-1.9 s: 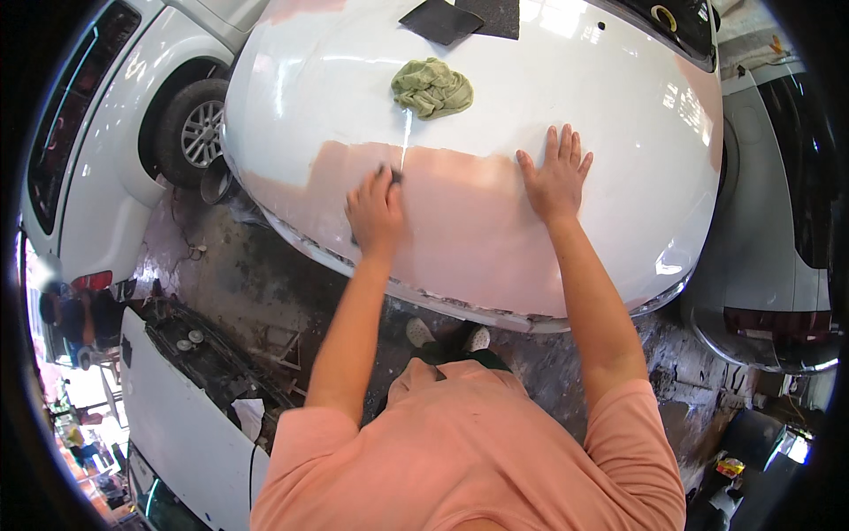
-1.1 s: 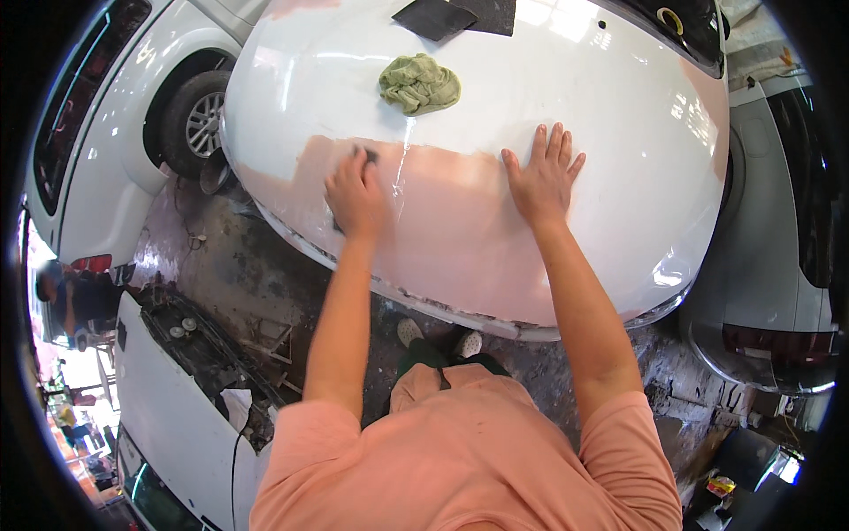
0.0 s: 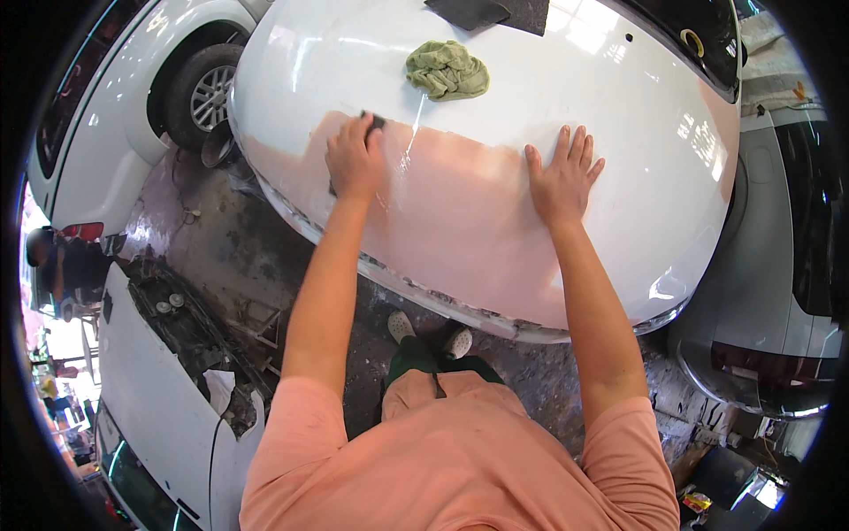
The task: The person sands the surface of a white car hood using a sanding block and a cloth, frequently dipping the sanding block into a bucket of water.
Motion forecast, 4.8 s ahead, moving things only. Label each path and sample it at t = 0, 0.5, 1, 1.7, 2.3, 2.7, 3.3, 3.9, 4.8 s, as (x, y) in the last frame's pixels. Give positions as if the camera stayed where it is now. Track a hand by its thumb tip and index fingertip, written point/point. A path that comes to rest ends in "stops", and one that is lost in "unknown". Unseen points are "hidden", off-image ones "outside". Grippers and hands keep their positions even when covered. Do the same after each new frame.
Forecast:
black sanding block: (362, 143) (364, 138) (388, 276) (236, 304) (317, 219) (446, 172) (517, 208) (401, 149) (443, 168)
crumpled green cloth: (446, 70) (446, 70) (446, 70) (446, 70) (446, 70) (446, 70) (488, 105) (426, 64) (404, 59)
left hand: (383, 144)/(377, 124) (386, 139)/(379, 122) (394, 283)/(371, 257) (236, 297)/(243, 295) (277, 253)/(283, 233) (371, 140)/(380, 97) (496, 137)/(509, 123) (436, 93)/(448, 85) (407, 87)/(425, 74)

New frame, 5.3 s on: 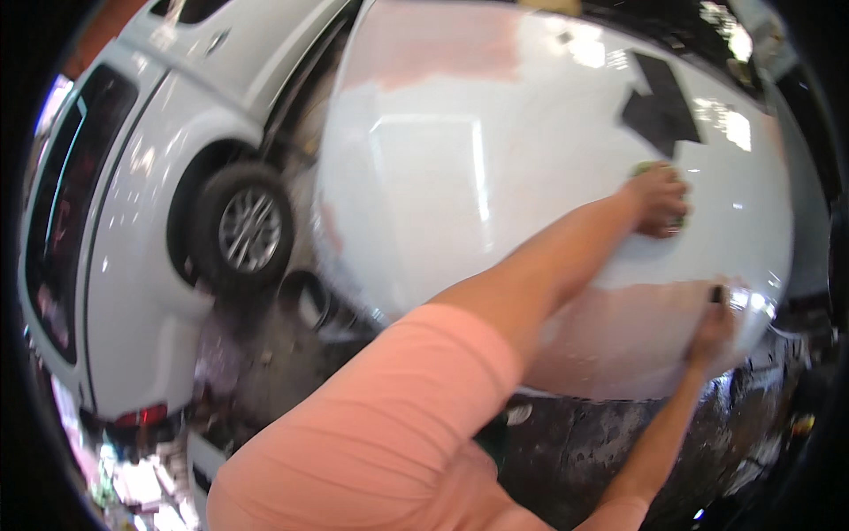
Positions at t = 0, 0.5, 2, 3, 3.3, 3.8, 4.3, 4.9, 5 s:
black sanding block: (716, 303) hidden (638, 318) (650, 332) (618, 336) (616, 345) (614, 348) (717, 345) (726, 347)
crumpled green cloth: (658, 196) (678, 170) (664, 193) (673, 198) (665, 191) (670, 194) (667, 192) (682, 206) (681, 207)
left hand: (671, 231)/(676, 214) (676, 216)/(683, 205) (670, 214)/(674, 207) (678, 219)/(683, 208) (669, 212)/(675, 201) (673, 212)/(678, 202) (668, 208)/(677, 205) (683, 223)/(688, 215) (684, 226)/(689, 218)
right hand: (715, 307)/(723, 296) (697, 287)/(711, 271) (633, 317)/(649, 310) (650, 333)/(669, 327) (625, 335)/(643, 333) (602, 346)/(625, 343) (607, 346)/(630, 344) (701, 338)/(713, 337) (719, 340)/(727, 341)

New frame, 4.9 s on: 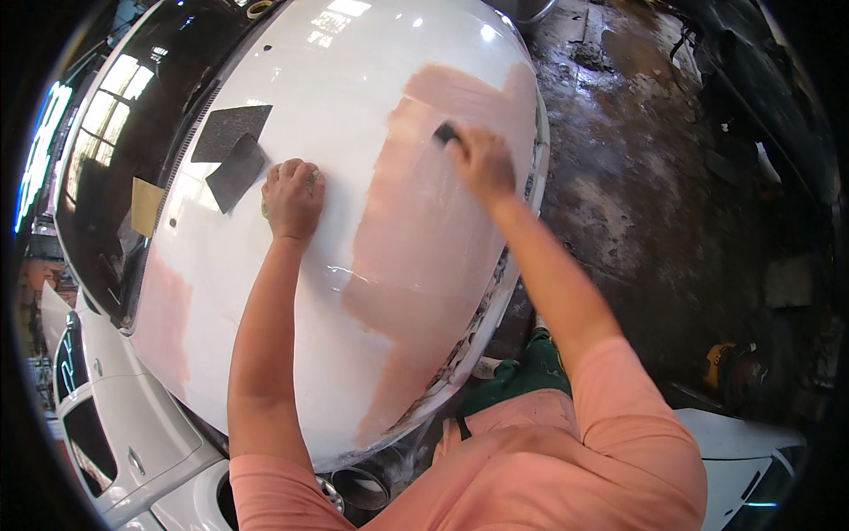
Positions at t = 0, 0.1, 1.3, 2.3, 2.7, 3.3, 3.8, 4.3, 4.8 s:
black sanding block: (456, 141) (465, 125) (406, 276) (421, 248) (432, 256) (441, 283) (450, 293) (463, 299) (456, 263)
crumpled green cloth: (292, 190) (293, 191) (281, 202) (287, 194) (293, 193) (301, 186) (315, 184) (317, 181) (309, 185)
left hand: (316, 181)/(310, 173) (320, 179)/(313, 172) (300, 196)/(297, 186) (305, 180)/(299, 176) (308, 179)/(302, 175) (311, 175)/(306, 171) (307, 176)/(300, 171) (306, 173)/(298, 169) (303, 180)/(298, 168)
right hand: (441, 165)/(446, 146) (452, 137)/(459, 123) (407, 283)/(401, 265) (421, 261)/(420, 236) (432, 258)/(437, 233) (438, 296)/(436, 267) (455, 310)/(448, 282) (461, 316)/(458, 288) (460, 275)/(455, 250)

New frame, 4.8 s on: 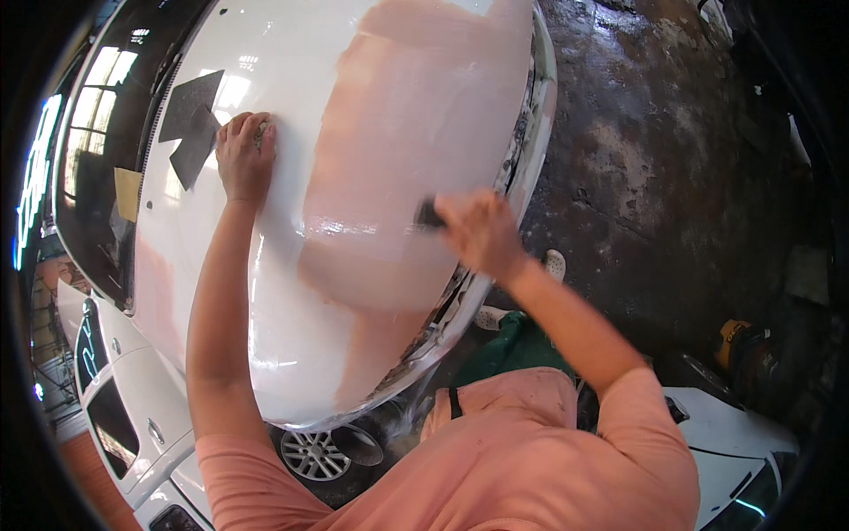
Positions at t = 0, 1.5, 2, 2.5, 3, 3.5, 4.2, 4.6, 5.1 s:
black sanding block: (442, 215) (501, 70) (508, 79) (509, 81) (505, 74) (696, 241) (727, 250) (729, 253) (724, 265)
crumpled green cloth: (251, 142) (296, 106) (295, 109) (297, 106) (280, 123) stops
left hand: (269, 129)/(264, 116) (321, 97)/(316, 86) (319, 100)/(314, 87) (317, 97)/(311, 80) (387, 173)/(365, 131) (407, 63)/(349, 54) (497, 101)/(439, 77) (527, 132)/(476, 97) (542, 167)/(505, 125)
right hand: (447, 229)/(440, 201) (489, 73)/(501, 55) (495, 92)/(507, 73) (498, 89)/(510, 72) (498, 86)/(510, 60) (690, 243)/(694, 233) (725, 253)/(729, 247) (726, 254)/(731, 249) (719, 263)/(722, 259)

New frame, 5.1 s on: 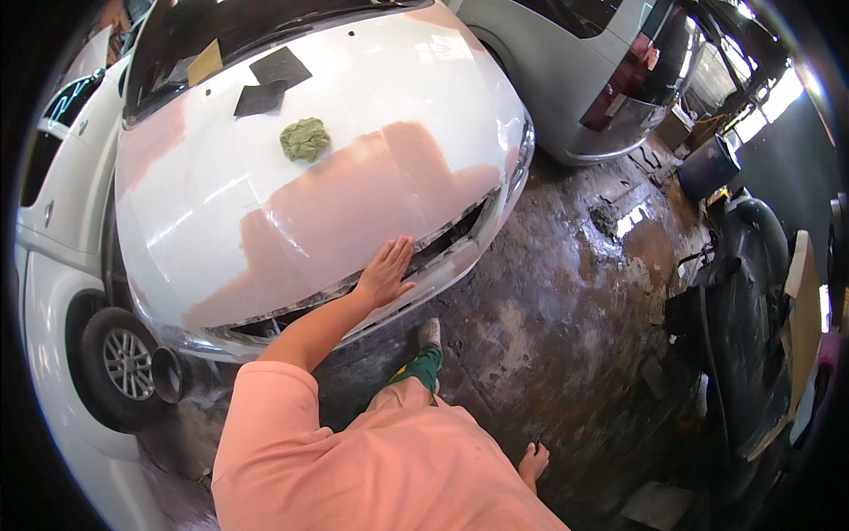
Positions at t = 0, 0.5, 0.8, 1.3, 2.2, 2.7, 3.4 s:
black sanding block: (536, 449) hidden hidden hidden hidden hidden (356, 213)
left hand: (414, 286)/(410, 245) (408, 176)/(380, 150) (420, 222)/(398, 189) (423, 268)/(407, 233) (328, 236)/(296, 217) (355, 290)/(321, 269) (302, 186)/(282, 149)
right hand: (531, 444)/(538, 444) (533, 466)/(540, 467) (534, 464)/(540, 466) (531, 448)/(538, 449) (542, 421)/(550, 419) (528, 422)/(535, 420) (352, 221)/(357, 200)

